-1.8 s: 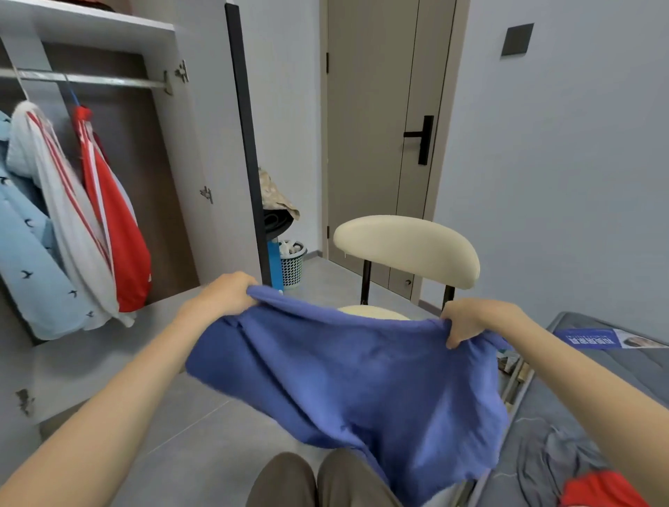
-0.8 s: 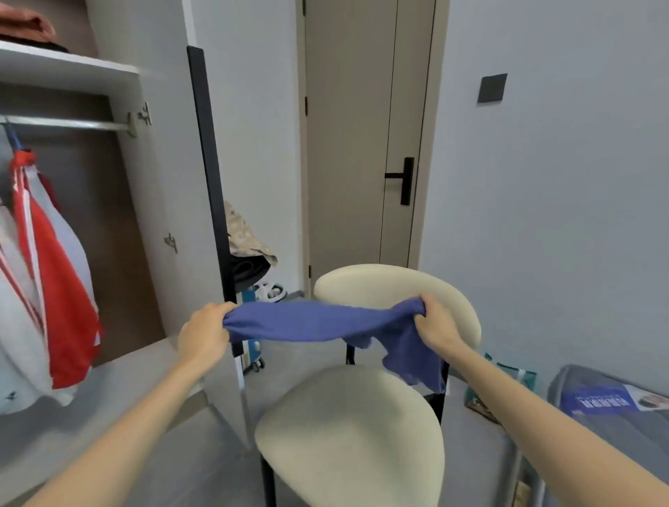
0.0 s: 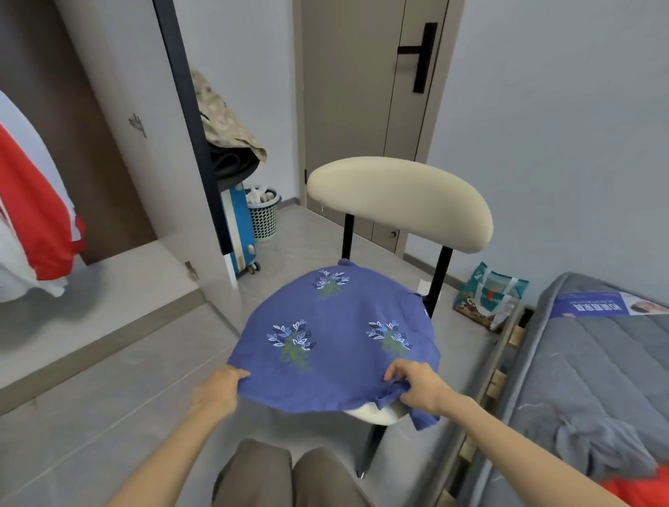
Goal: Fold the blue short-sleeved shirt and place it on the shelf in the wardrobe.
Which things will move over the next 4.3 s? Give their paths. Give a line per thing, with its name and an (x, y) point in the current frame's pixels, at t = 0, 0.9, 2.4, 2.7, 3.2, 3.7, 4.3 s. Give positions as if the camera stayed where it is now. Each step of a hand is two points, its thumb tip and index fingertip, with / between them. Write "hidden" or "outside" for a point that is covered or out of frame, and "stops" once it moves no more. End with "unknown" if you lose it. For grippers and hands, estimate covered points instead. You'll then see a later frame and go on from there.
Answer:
blue short-sleeved shirt: (334, 340) (339, 331) (342, 327) (343, 329) (349, 334) (349, 343) (345, 337)
left hand: (236, 386)/(249, 362) (362, 364)/(360, 382) (386, 388)/(386, 363) (353, 384)/(369, 355) (340, 412)/(370, 379) (365, 427)/(373, 394) (369, 396)/(360, 392)
right hand: (407, 392)/(390, 380) (416, 344)/(409, 339) (421, 359)/(440, 360) (419, 376)/(421, 381) (443, 404)/(449, 406) (444, 409)/(452, 397) (424, 390)/(423, 390)

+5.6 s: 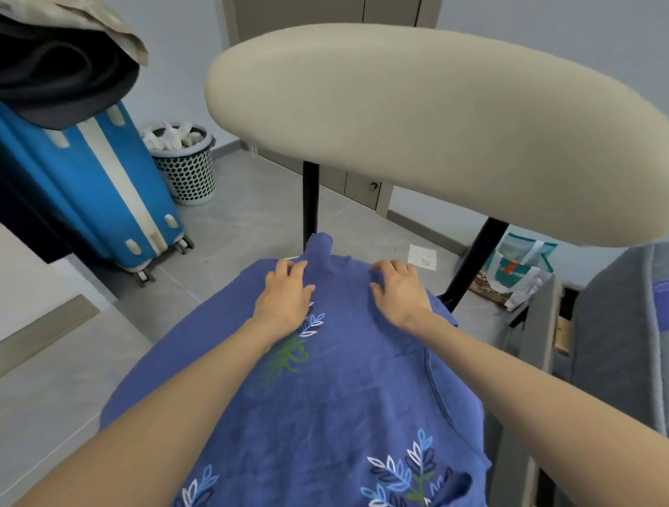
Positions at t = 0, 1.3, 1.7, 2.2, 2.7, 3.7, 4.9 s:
blue short-sleeved shirt: (329, 382) (325, 399) (311, 434) (311, 435) (309, 444) (311, 446) (346, 439)
left hand: (311, 282)/(302, 257) (308, 289)/(306, 286) (291, 361)/(300, 342) (302, 359)/(317, 363) (364, 401)/(373, 396) (309, 451)/(302, 465) (426, 339)/(486, 331)
right hand: (375, 281)/(376, 267) (403, 265)/(408, 268) (413, 349)/(405, 323) (402, 337)/(385, 328) (452, 378)/(451, 386) (449, 438)/(451, 437) (453, 488)/(493, 475)

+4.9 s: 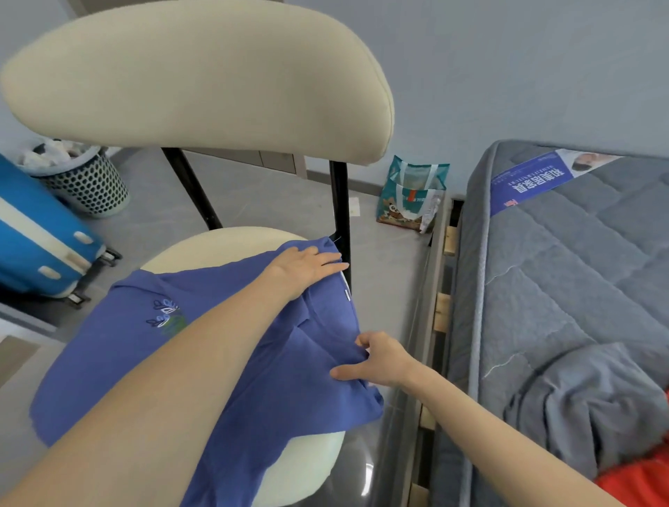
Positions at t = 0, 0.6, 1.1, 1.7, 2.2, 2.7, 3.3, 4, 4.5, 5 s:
blue short-sleeved shirt: (240, 366) (245, 367) (228, 378) outside hidden outside (128, 343) (171, 376) (192, 406) (207, 390)
left hand: (300, 274)/(348, 254) (305, 275)/(323, 265) (255, 270)/(263, 263) unknown
right hand: (330, 374)/(360, 357) (328, 370)/(355, 350) (339, 357)/(376, 342) unknown

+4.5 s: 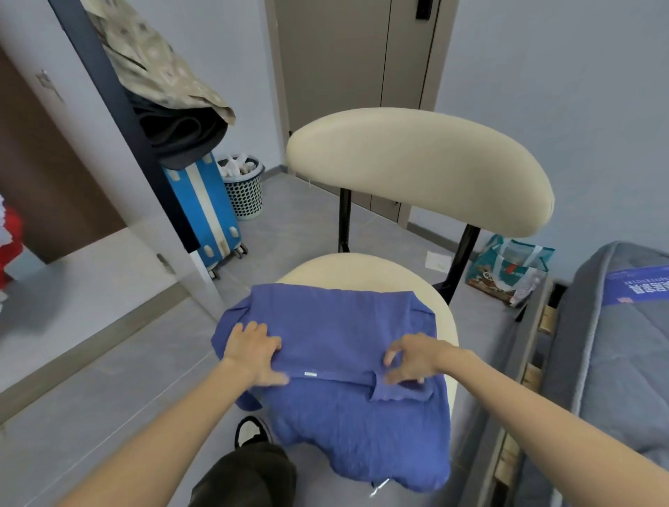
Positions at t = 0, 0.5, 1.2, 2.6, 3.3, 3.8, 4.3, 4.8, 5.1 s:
blue short-sleeved shirt: (340, 371) (336, 368) (341, 364) (381, 434) (362, 331) (353, 300) (347, 311) (342, 312) (350, 341)
left hand: (285, 373)/(276, 349) (267, 307)/(250, 315) (298, 296)/(297, 268) (256, 317)/(238, 322) (257, 225)/(273, 226) (274, 264)/(291, 262) (285, 346)/(299, 312) (295, 337)/(312, 325) (344, 392)/(346, 390)
right hand: (385, 379)/(387, 365) (391, 320)/(410, 327) (381, 309)/(381, 280) (557, 319)/(568, 302) (461, 242)/(464, 239) (441, 265)/(441, 262) (424, 348)/(417, 327) (408, 336)/(395, 327) (425, 340)/(410, 329)

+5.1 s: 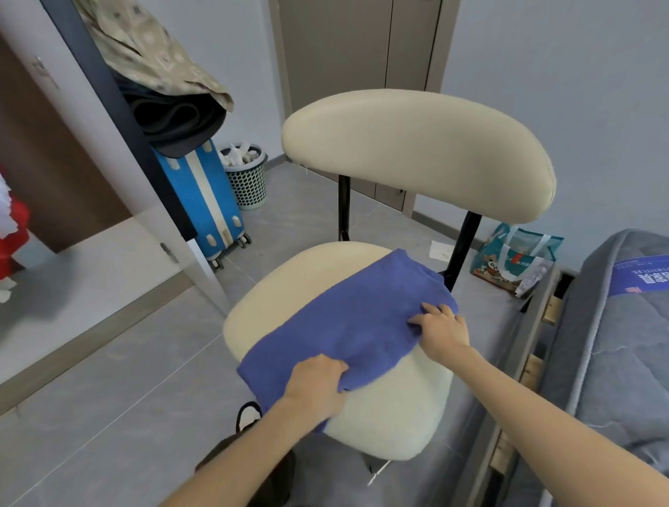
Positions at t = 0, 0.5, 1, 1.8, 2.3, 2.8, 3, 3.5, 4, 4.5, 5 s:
blue short-sleeved shirt: (345, 329) (362, 355) (370, 361) (406, 406) (409, 415) (372, 383) (369, 339) (368, 327) (370, 327) (361, 330) (290, 309)
left hand: (337, 380)/(339, 378) (325, 346)/(314, 324) (321, 369)/(320, 374) (358, 378)/(359, 359) (345, 305)/(333, 306) (329, 301)/(316, 304) (327, 267)/(325, 268) (298, 341)/(317, 333) (344, 301)/(328, 300) (319, 301)/(319, 302) (202, 267)/(205, 266)
right hand: (422, 329)/(407, 319) (393, 371)/(402, 379) (405, 370)/(399, 364) (475, 382)/(452, 346) (523, 330)/(507, 323) (429, 308)/(434, 310) (424, 277)/(425, 277) (423, 342)/(407, 342) (406, 313)/(419, 329) (405, 313)/(408, 309) (354, 272)/(372, 252)

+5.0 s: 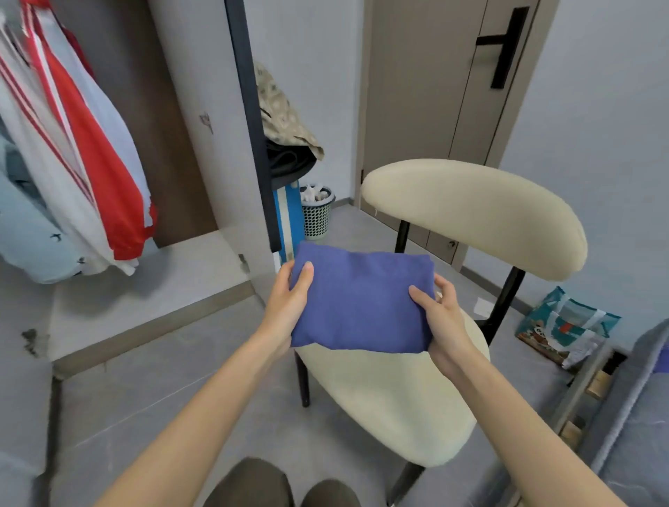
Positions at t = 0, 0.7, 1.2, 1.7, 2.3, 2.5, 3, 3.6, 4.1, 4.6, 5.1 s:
blue short-sleeved shirt: (362, 299) (184, 190) outside outside outside outside outside outside outside stops
left hand: (311, 259)/(312, 260) (120, 161)/(122, 163) outside outside outside outside outside outside outside outside outside
right hand: (409, 283)/(425, 270) (237, 164)/(242, 153) outside outside outside outside outside outside outside outside outside

